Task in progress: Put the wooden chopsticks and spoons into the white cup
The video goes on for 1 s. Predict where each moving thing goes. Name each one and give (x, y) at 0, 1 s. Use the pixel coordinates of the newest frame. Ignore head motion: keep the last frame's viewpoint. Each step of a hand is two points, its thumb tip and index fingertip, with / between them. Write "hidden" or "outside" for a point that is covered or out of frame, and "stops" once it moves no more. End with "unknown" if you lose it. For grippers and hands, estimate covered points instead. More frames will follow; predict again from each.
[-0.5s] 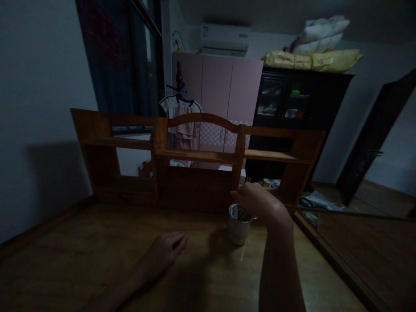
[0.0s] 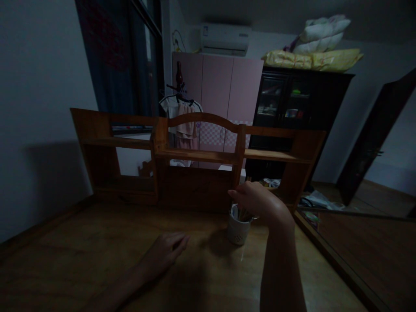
right hand: (232, 192)/(238, 205) (237, 201)/(236, 205)

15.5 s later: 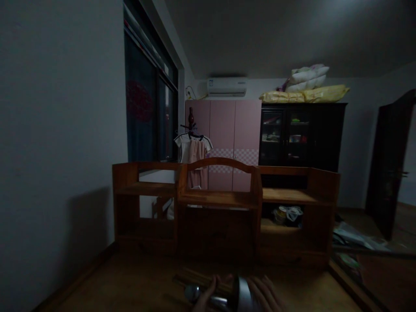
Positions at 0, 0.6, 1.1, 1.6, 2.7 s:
left hand: (220, 273)/(224, 272) (216, 275)/(220, 282) (224, 280)/(231, 283) unknown
right hand: (251, 308)/(249, 281) outside/(249, 283) (264, 310)/(246, 288) (270, 306)/(249, 284) (257, 311)/(249, 286)

